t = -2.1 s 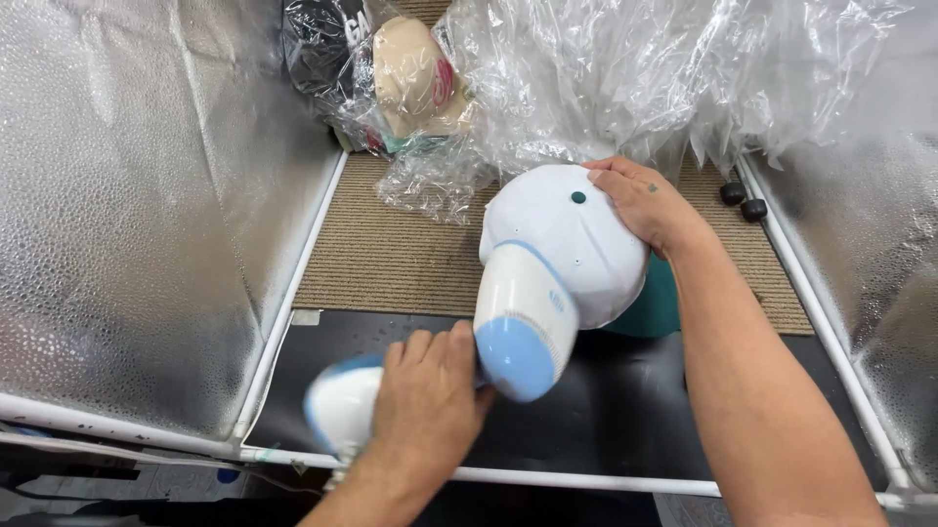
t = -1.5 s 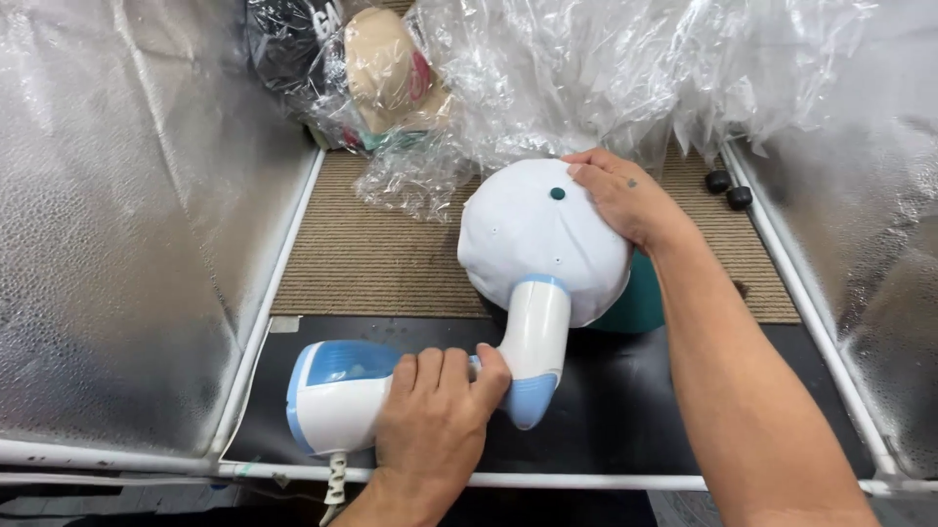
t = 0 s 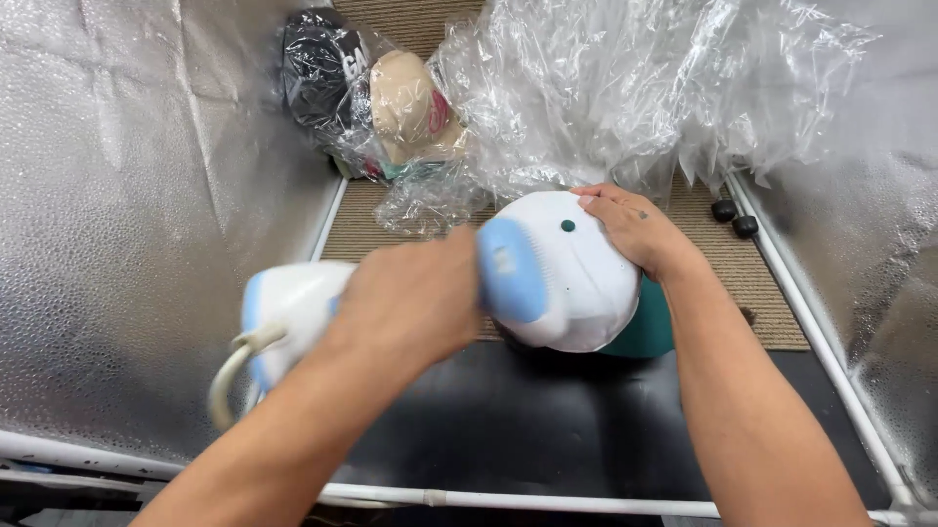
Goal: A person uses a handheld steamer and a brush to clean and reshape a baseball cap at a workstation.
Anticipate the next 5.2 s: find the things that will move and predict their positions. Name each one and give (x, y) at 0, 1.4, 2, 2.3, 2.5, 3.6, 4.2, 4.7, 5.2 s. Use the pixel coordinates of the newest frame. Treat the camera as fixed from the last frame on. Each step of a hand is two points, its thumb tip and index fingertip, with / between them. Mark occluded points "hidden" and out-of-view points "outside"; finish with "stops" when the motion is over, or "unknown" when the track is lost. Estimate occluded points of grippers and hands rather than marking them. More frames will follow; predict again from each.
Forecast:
white and blue handheld steamer: (403, 300) (478, 370) (413, 293) (424, 270) (448, 274) (443, 292) (397, 286) (441, 356) (519, 457)
left hand: (468, 292)/(451, 274) (495, 333)/(511, 331) (460, 293)/(438, 245) (483, 260)/(470, 234) (507, 259)/(506, 252) (502, 268)/(501, 265) (449, 280)/(455, 254) (502, 328)/(483, 265) (527, 409)/(524, 421)
right hand: (586, 199)/(571, 196) (620, 228)/(607, 210) (574, 204)/(566, 212) (582, 202)/(568, 209) (580, 204)/(567, 217) (581, 205)/(571, 205) stops

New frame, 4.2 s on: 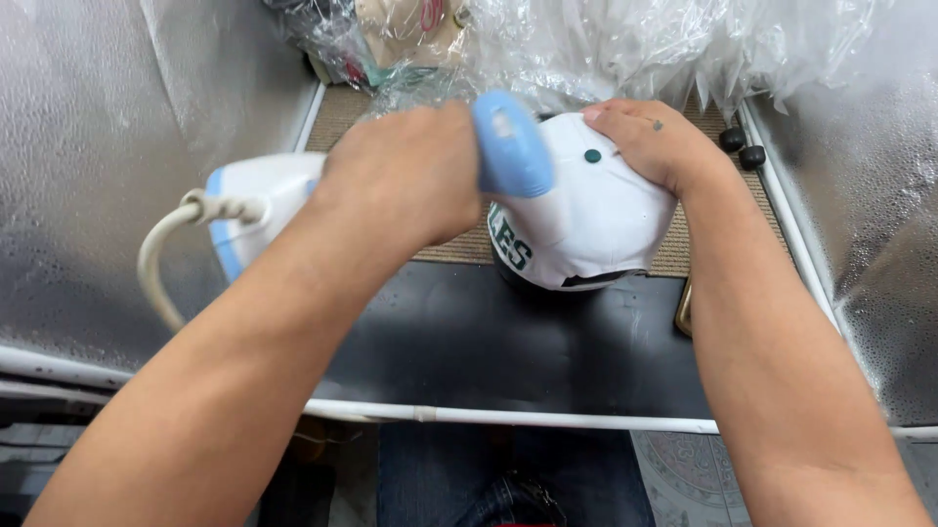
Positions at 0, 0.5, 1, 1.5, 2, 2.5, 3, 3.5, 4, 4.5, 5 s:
white and blue handheld steamer: (388, 187) (435, 267) (511, 372) (439, 316) (424, 299) (387, 218) (441, 83) (455, 64) (420, 98) (407, 124) (457, 176)
left hand: (448, 182)/(454, 155) (504, 236)/(484, 170) (522, 325)/(516, 338) (467, 262)/(462, 276) (459, 242)/(453, 261) (466, 209)/(419, 174) (486, 115)/(470, 75) (498, 92)/(484, 83) (466, 119)/(463, 93) (458, 131)/(456, 124) (524, 168)/(542, 173)
right hand: (593, 116)/(580, 122) (593, 111)/(583, 118) (592, 112)/(584, 115) (587, 115)/(571, 126) (585, 115)/(568, 128) (584, 114)/(577, 121) (597, 104)/(580, 121) (592, 98)/(572, 116) (592, 104)/(571, 116) (596, 108)/(566, 117) (585, 118)/(566, 137)

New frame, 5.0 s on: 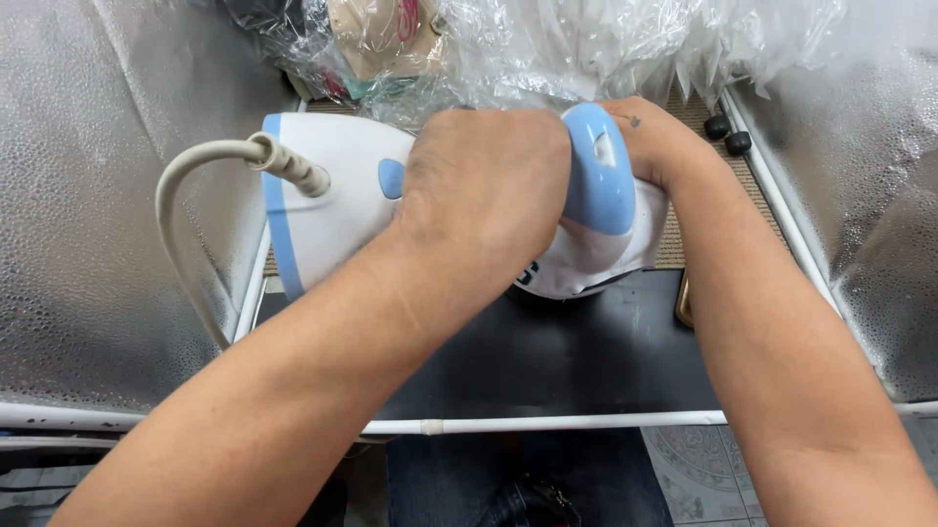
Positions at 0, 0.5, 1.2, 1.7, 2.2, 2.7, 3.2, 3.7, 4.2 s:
white and blue handheld steamer: (447, 190) (448, 239) (540, 408) (517, 392) (446, 329) (442, 302) (414, 263) (350, 297) (463, 188)
white baseball cap with green brim: (579, 220) (572, 208) stops
left hand: (514, 178)/(532, 181) (525, 199)/(531, 201) (564, 360)/(558, 373) (531, 341)/(527, 367) (471, 271)/(463, 296) (467, 253)/(454, 269) (467, 220)/(470, 205) (398, 289)/(359, 251) (487, 149)/(486, 156)
right hand: (571, 122)/(553, 141) (580, 120)/(559, 125) (580, 111)/(554, 126) (581, 115)/(553, 132) (570, 115)/(560, 116) (576, 112)/(561, 114) (575, 116)/(552, 128) (593, 90)/(587, 104) (635, 278)/(651, 243)

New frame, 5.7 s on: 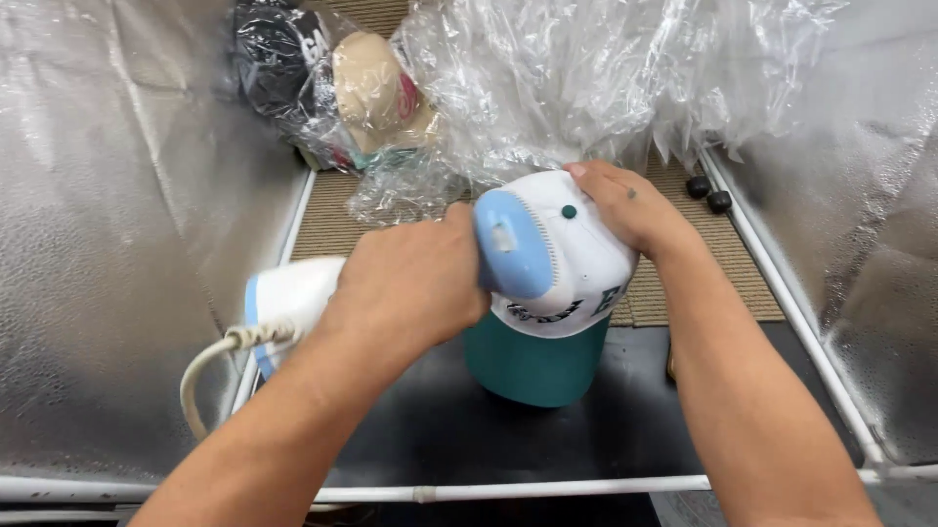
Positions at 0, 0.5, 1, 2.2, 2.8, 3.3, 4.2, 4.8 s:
white and blue handheld steamer: (410, 285) (452, 263) (318, 300) (281, 234) stops
white baseball cap with green brim: (548, 285) (549, 289) (553, 286) (553, 286) (536, 324) (541, 330) (545, 341) (539, 335)
wooden bristle brush: (671, 363) (671, 363) (671, 363) (698, 323) (647, 356) (680, 360) (551, 210) (560, 199)
left hand: (464, 277)/(450, 245) (510, 243)/(510, 250) (373, 291)/(340, 261) (486, 349)/(442, 337) (506, 410)/(499, 394) (503, 412)/(497, 401) (502, 423)/(495, 405) (498, 418)/(493, 402)
right hand: (576, 165)/(563, 170) (580, 171)/(563, 173) (601, 174)/(590, 174) (734, 334)/(795, 273) (647, 336)/(694, 286) (667, 364)/(701, 311) (552, 205)/(549, 195) (547, 201)/(553, 187)

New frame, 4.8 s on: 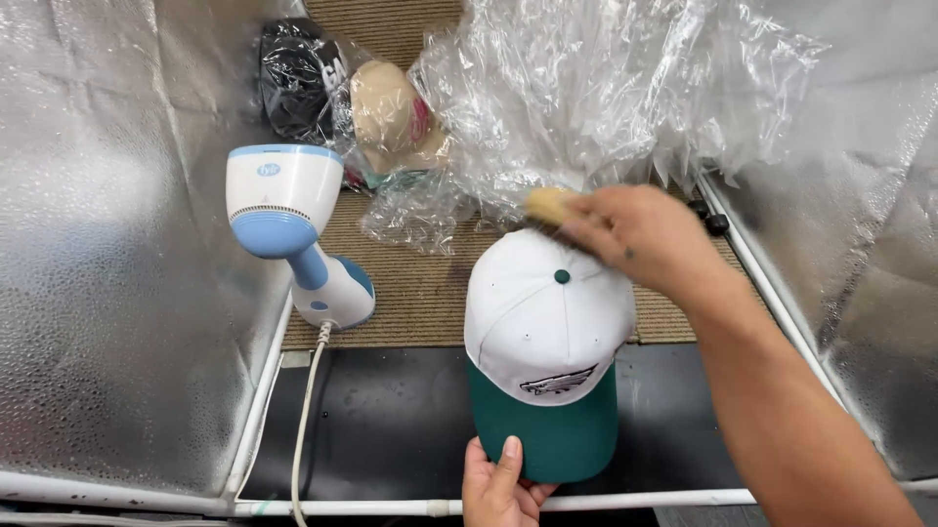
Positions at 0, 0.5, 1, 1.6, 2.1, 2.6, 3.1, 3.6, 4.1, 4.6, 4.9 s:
wooden bristle brush: (579, 222) (636, 281) (641, 322) (565, 339) (660, 266) (500, 339) (501, 234) (442, 292) (452, 328) (445, 353) (542, 362)
left hand: (509, 433)/(503, 417) (508, 439)/(502, 425) (512, 433)/(511, 417) (515, 443)/(511, 429) (512, 454)/(492, 446) (521, 334)/(474, 273) (513, 242)/(524, 219) (468, 271)/(464, 267) (463, 317)/(461, 300) (445, 347)/(434, 323) (554, 380)/(556, 345)
right hand: (560, 224)/(564, 210) (604, 261)/(590, 274) (650, 309)/(641, 315) (579, 360)/(569, 316) (670, 272)/(685, 249) (525, 437)/(535, 400) (556, 369)/(584, 326) (558, 368)/(583, 319) (604, 335)/(590, 317) (541, 233)/(530, 228) (544, 241)/(529, 235)

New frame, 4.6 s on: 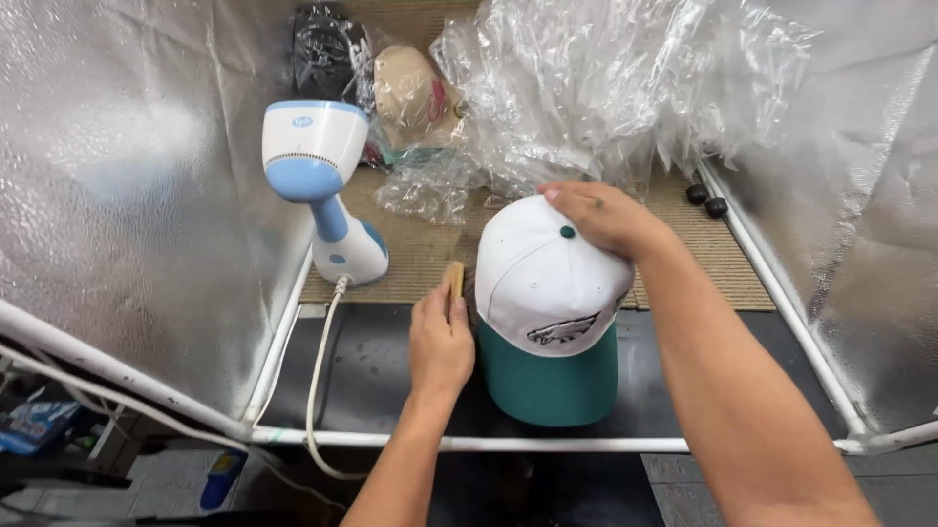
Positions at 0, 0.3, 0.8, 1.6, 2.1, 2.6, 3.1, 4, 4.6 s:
white baseball cap with green brim: (553, 307) (562, 307) (559, 309) (554, 307) (554, 305) (559, 311) (559, 311) (558, 311) (572, 310)
wooden bristle brush: (457, 297) (550, 279) (517, 307) (585, 316) (575, 399) (521, 396) (568, 298) (719, 307) (719, 307)
left hand: (457, 297)/(447, 278) (558, 313)/(563, 277) (523, 331)/(529, 307) (578, 349)/(597, 315) (553, 420)/(586, 406) (524, 426)/(515, 395) (517, 367)/(477, 333) (497, 271)/(466, 282) (513, 269)/(484, 275)
right hand: (552, 190)/(541, 191) (554, 197)/(540, 195) (560, 196)/(550, 193) (561, 200)/(549, 197) (566, 195)/(550, 195) (530, 433)/(532, 383) (571, 336)/(602, 330) (623, 276)/(637, 272) (633, 272)/(641, 275)

